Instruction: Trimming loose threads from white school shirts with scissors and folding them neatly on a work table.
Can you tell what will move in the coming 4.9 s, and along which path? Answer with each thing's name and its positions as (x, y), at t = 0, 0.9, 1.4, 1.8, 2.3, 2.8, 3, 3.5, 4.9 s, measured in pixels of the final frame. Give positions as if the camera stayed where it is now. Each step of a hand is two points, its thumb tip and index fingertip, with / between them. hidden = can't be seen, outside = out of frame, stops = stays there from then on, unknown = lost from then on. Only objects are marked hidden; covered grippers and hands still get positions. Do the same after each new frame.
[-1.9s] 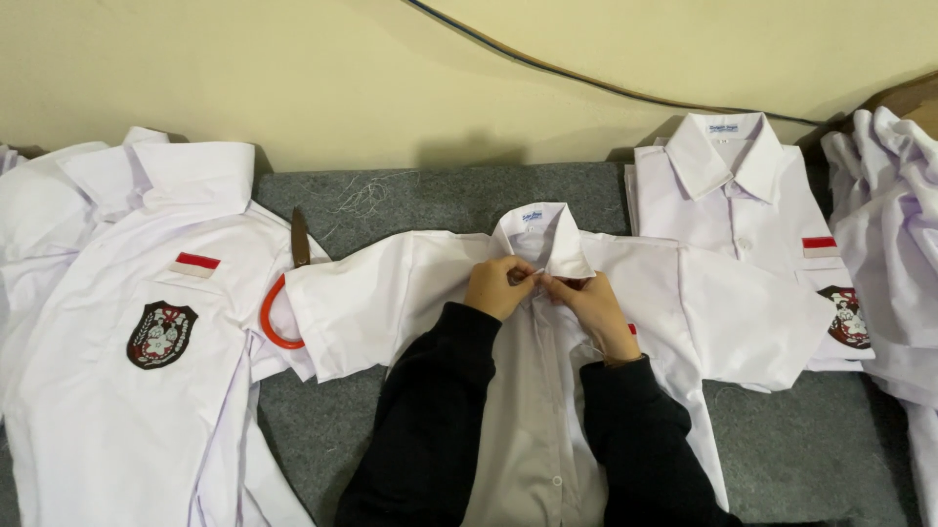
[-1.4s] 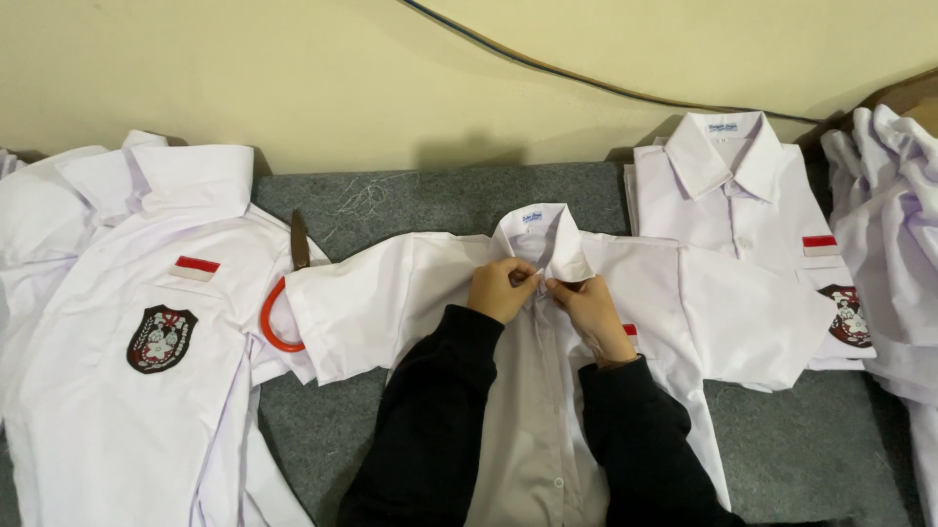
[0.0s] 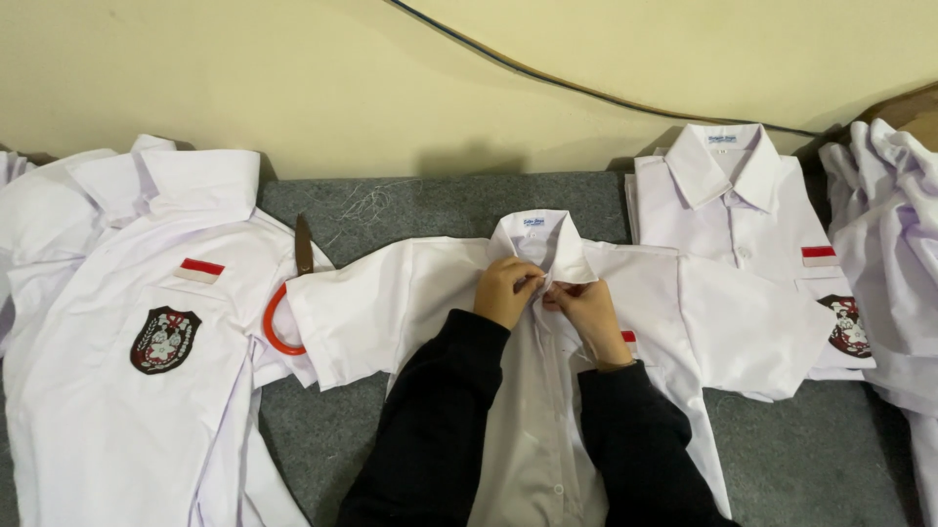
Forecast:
left hand: (542, 280)/(544, 276) (537, 278)/(534, 273) (537, 285)/(530, 274) (541, 285)/(525, 281) (539, 286)/(523, 283) (537, 288)/(523, 281) (535, 287)/(523, 277) (536, 285)/(525, 275) (548, 293)/(546, 286)
right hand: (543, 286)/(545, 286) (532, 276)/(539, 293) (544, 281)/(550, 289) (545, 274)/(548, 279) (545, 280)/(550, 288) (540, 290)/(552, 292) (537, 290)/(554, 299) (538, 289)/(559, 298) (553, 284)/(564, 300)

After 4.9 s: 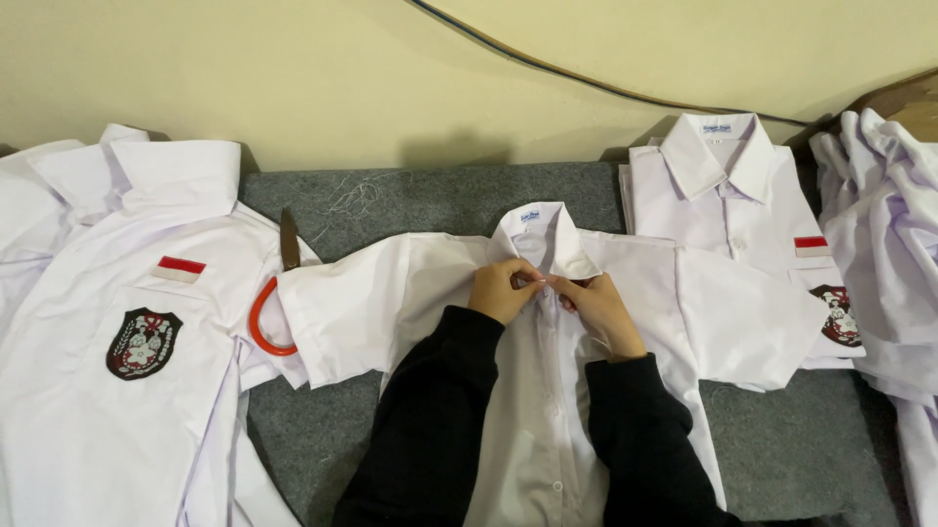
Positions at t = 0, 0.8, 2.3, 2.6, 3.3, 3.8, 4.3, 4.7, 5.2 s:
left hand: (543, 286)/(541, 279) (539, 276)/(534, 270) (535, 284)/(537, 275) (533, 279)/(530, 275) (524, 282)/(524, 271) (523, 281)/(524, 274) (531, 277)/(533, 273) stops
right hand: (548, 278)/(560, 294) (544, 279)/(546, 284) (535, 280)/(540, 285) (538, 274)/(541, 284) (533, 280)/(541, 283) (527, 282)/(541, 282) (531, 280)/(542, 282) (535, 278)/(545, 282) (540, 271)/(544, 281)

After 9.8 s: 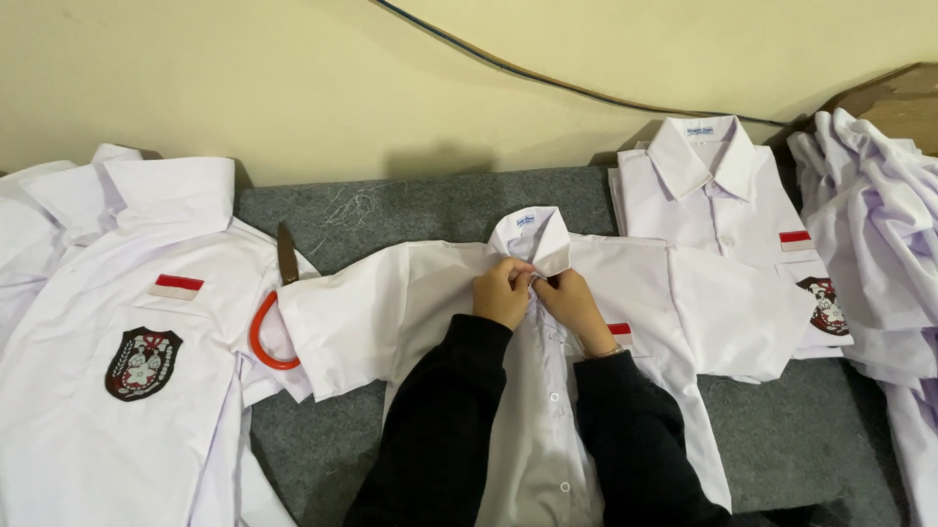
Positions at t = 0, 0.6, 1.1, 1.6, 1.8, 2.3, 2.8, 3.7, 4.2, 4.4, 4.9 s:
left hand: (526, 273)/(532, 269) (523, 272)/(529, 269) (520, 270)/(527, 267) (530, 292)/(530, 271) (530, 292)/(530, 272) (527, 288)/(529, 272) (504, 259)/(506, 254) (502, 262)/(509, 258) (502, 262)/(509, 258) (503, 261)/(510, 258) (528, 282)/(530, 275)
right hand: (532, 283)/(538, 276) (541, 287)/(542, 285) (541, 285)/(539, 281) (535, 288)/(541, 283) (534, 288)/(542, 292) (530, 283)/(539, 293) (532, 285)/(543, 299) (531, 287)/(541, 289) (530, 286)/(539, 287) (533, 285)/(542, 285) (545, 278)/(549, 281)

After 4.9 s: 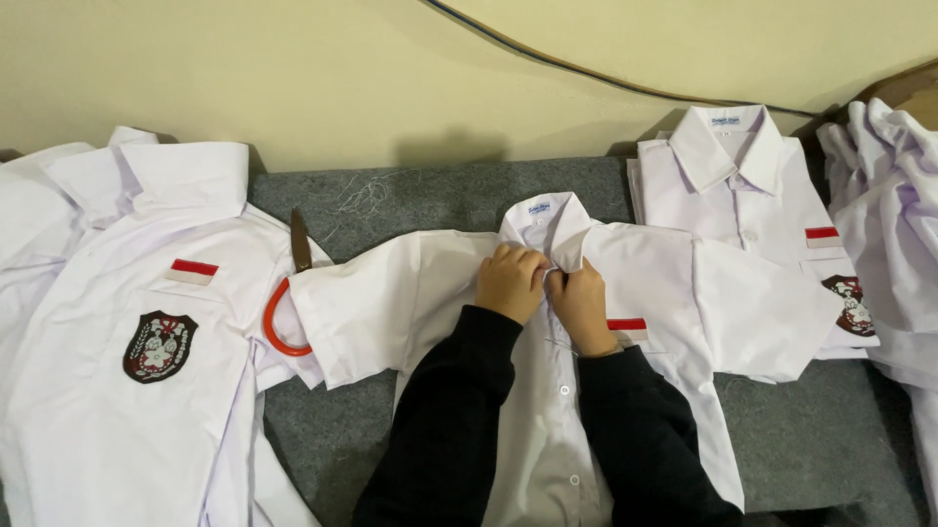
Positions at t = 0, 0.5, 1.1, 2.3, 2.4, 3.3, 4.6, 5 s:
left hand: (540, 273)/(543, 267) (553, 286)/(552, 269) (559, 292)/(559, 271) (558, 273)/(556, 263) (554, 277)/(558, 264) (548, 276)/(552, 263) (533, 263)/(545, 251) (544, 285)/(544, 271)

